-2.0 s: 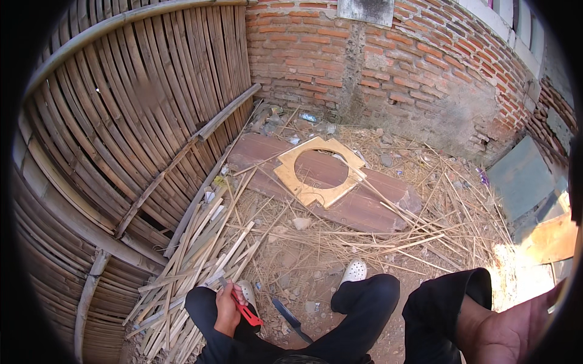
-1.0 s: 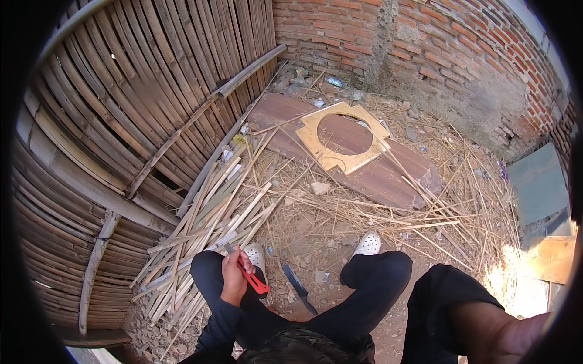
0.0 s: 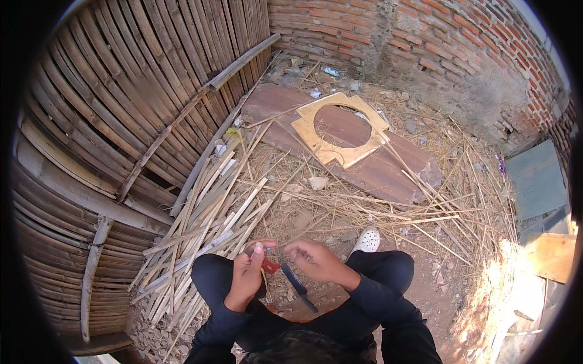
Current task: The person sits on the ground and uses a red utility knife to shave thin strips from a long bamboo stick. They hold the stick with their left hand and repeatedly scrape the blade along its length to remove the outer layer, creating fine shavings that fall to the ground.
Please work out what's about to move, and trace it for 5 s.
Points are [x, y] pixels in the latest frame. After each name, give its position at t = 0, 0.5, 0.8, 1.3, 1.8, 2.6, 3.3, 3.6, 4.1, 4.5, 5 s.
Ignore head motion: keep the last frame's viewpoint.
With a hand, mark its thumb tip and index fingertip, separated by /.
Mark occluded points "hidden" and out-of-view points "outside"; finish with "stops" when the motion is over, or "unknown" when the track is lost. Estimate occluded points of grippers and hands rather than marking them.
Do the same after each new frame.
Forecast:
red utility knife: [270, 266] [288, 252] [304, 248] [306, 246] [307, 239] [390, 182] [337, 160] [347, 190] [324, 219] [314, 228] [316, 216]
long bamboo stick: [220, 205] [220, 205] [220, 205] [220, 205] [223, 186] [340, 244] [308, 200] [310, 208] [317, 224] [304, 234] [304, 233]
left hand: [259, 246]/[273, 246] [260, 242]/[265, 227] [187, 211]/[190, 211] [211, 254]/[203, 249] [197, 254]/[191, 253] [215, 309]/[213, 308] [297, 207]/[307, 213] [300, 227]/[305, 220] [304, 241]/[304, 244] [305, 240]/[306, 234] [305, 233]/[307, 232]
right hand: [292, 262]/[285, 246] [287, 265]/[284, 249] [294, 253]/[296, 250] [296, 251]/[297, 249] [298, 240]/[298, 244] [374, 176]/[373, 170] [333, 171]/[329, 168] [340, 195]/[344, 186] [318, 227]/[334, 218] [309, 231]/[323, 224] [307, 224]/[326, 218]

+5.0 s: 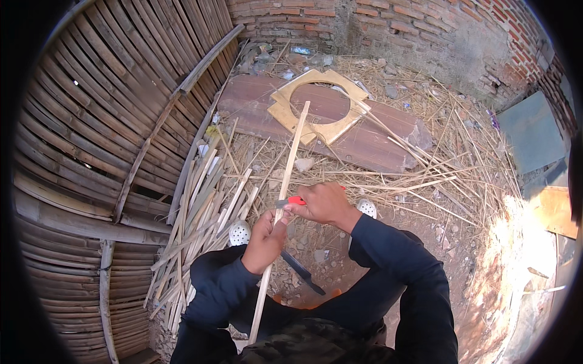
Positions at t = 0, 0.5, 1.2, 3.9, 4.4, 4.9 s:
red utility knife: [296, 200] [305, 186] [327, 154] [306, 246] [301, 244] [278, 224]
long bamboo stick: [277, 221] [276, 234] [286, 237] [287, 223] [278, 220] [272, 215]
left hand: [286, 219]/[289, 217] [289, 230]/[291, 230] [293, 245]/[295, 243] [292, 230]/[295, 244] [283, 225]/[288, 239] [277, 217]/[288, 225]
right hand: [287, 210]/[308, 200] [295, 189]/[313, 190] [321, 158]/[335, 165] unknown

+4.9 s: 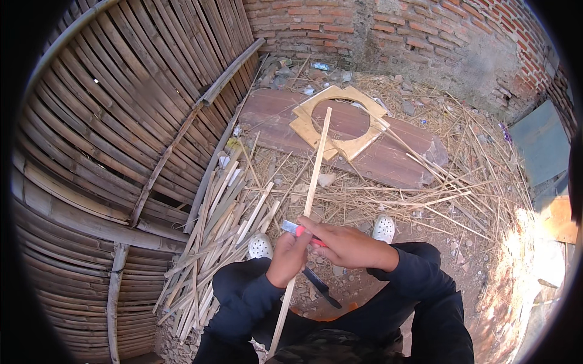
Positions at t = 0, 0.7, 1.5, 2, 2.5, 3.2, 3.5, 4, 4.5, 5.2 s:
red utility knife: [308, 237] [335, 207] [339, 209] [328, 222] [327, 213] [333, 201] [336, 205] [332, 219] [328, 222] [340, 193]
long bamboo stick: [303, 227] [306, 224] [315, 241] [311, 243] [308, 241] [309, 239] [306, 227] [311, 227] [312, 231] [313, 239]
left hand: [307, 229]/[316, 238] [314, 227]/[319, 228] [318, 245]/[326, 251] [315, 244]/[319, 251] [312, 240]/[315, 247] [322, 244]/[317, 247] [314, 234]/[315, 238] [317, 235]/[321, 241] [319, 249]/[318, 242] [318, 256]/[315, 248]
right hand: [315, 250]/[302, 216] [340, 217]/[334, 201] [330, 215]/[346, 211] [317, 226]/[334, 221] [320, 214]/[340, 208] [321, 203]/[342, 197] [328, 208]/[345, 203] [325, 232]/[340, 216] [318, 231]/[340, 218] [332, 196]/[350, 190]

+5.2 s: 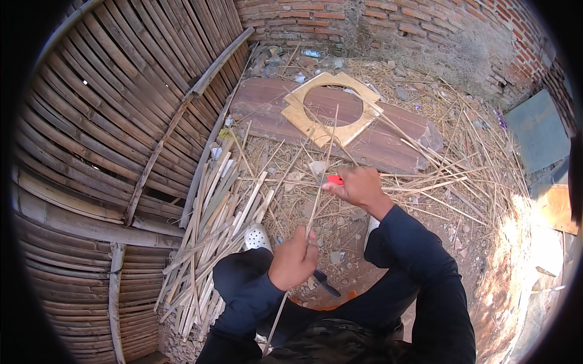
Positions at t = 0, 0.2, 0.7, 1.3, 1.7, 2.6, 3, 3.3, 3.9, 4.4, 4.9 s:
red utility knife: [334, 180] [332, 197] [341, 168] [369, 145] [363, 149] [347, 161] [320, 221] [337, 173] [326, 188] [363, 158] [356, 167]
long bamboo stick: [309, 227] [310, 231] [313, 230] [320, 239] [309, 232] [318, 237] [309, 227] [309, 229] [303, 226] [312, 244] [320, 240]
left hand: [314, 245]/[311, 237] [312, 248]/[311, 239] [314, 249]/[311, 240] [317, 257]/[312, 252] [314, 243]/[321, 242] [316, 250]/[319, 241] [307, 241]/[304, 234] [309, 242]/[306, 233] [306, 242]/[305, 233] [310, 261]/[311, 252] [309, 267]/[315, 258]
right hand: [326, 183]/[345, 176] [321, 206]/[339, 199] [327, 177]/[346, 174] [365, 141]/[377, 149] [394, 134]/[402, 150] [332, 173]/[351, 172] [307, 231]/[327, 219] [325, 177]/[345, 178] [317, 196]/[338, 188] [352, 158]/[368, 162] [419, 131]/[420, 150]

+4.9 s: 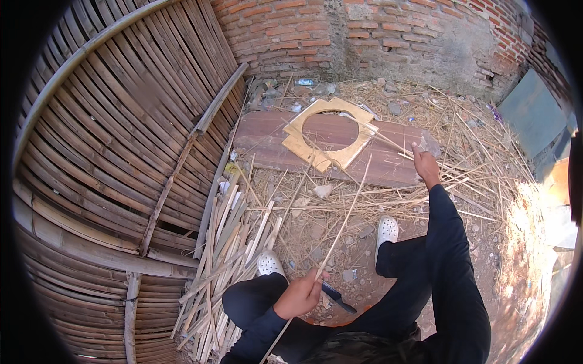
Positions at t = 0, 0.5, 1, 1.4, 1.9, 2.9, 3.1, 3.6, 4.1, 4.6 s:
red utility knife: [355, 187] [345, 199] [339, 206] [368, 154] [338, 189] [351, 181] [331, 223] [357, 170] [345, 189] [328, 212]
long bamboo stick: [328, 257] [309, 226] [319, 224] [341, 239] [322, 234] [326, 239] [314, 235] [332, 241] [360, 251] [312, 234]
left hand: [320, 282]/[325, 274] [312, 217]/[327, 220] [325, 226]/[332, 231] [344, 249]/[346, 251] [327, 236]/[332, 243] [324, 246]/[329, 250] [315, 239]/[320, 244] [329, 249]/[334, 254] [351, 272]/[354, 281] [315, 240]/[322, 245]
right hand: [412, 143]/[416, 162] [332, 207]/[348, 201] [327, 219]/[348, 205] [350, 161]/[367, 165] [324, 198]/[346, 194] [334, 192]/[351, 192] [322, 224]/[341, 220] [341, 182]/[357, 183] [393, 138]/[400, 155] [317, 221]/[337, 211]

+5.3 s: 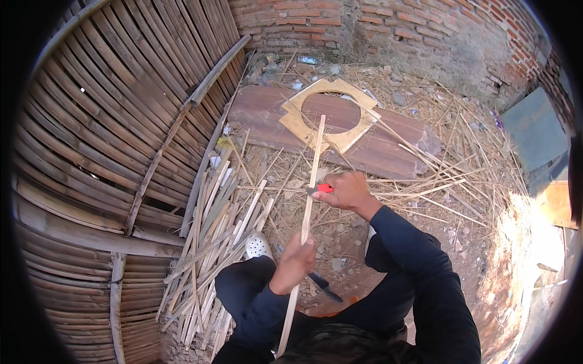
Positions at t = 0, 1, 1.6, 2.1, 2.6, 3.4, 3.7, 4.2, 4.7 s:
red utility knife: [324, 188] [358, 158] [328, 214] [326, 210] [336, 182] [337, 182] [327, 217] [340, 186] hidden
long bamboo stick: [304, 234] [326, 253] [309, 236] [308, 238] [315, 244] [314, 242] [312, 240] [316, 244] [351, 244]
left hand: [314, 240]/[316, 245] [332, 265]/[333, 269] [315, 243]/[320, 247] [309, 245]/[315, 249] [319, 252]/[323, 256] [316, 254]/[321, 259] [314, 254]/[317, 259] [319, 259]/[321, 264] [334, 270]/[336, 276]
right hand: [316, 191]/[337, 187] [349, 154]/[363, 162] [319, 217]/[341, 210] [314, 219]/[334, 211] [327, 189]/[347, 187] [324, 195]/[341, 192] [316, 224]/[337, 213] [329, 190]/[345, 188] [390, 135]/[392, 149]

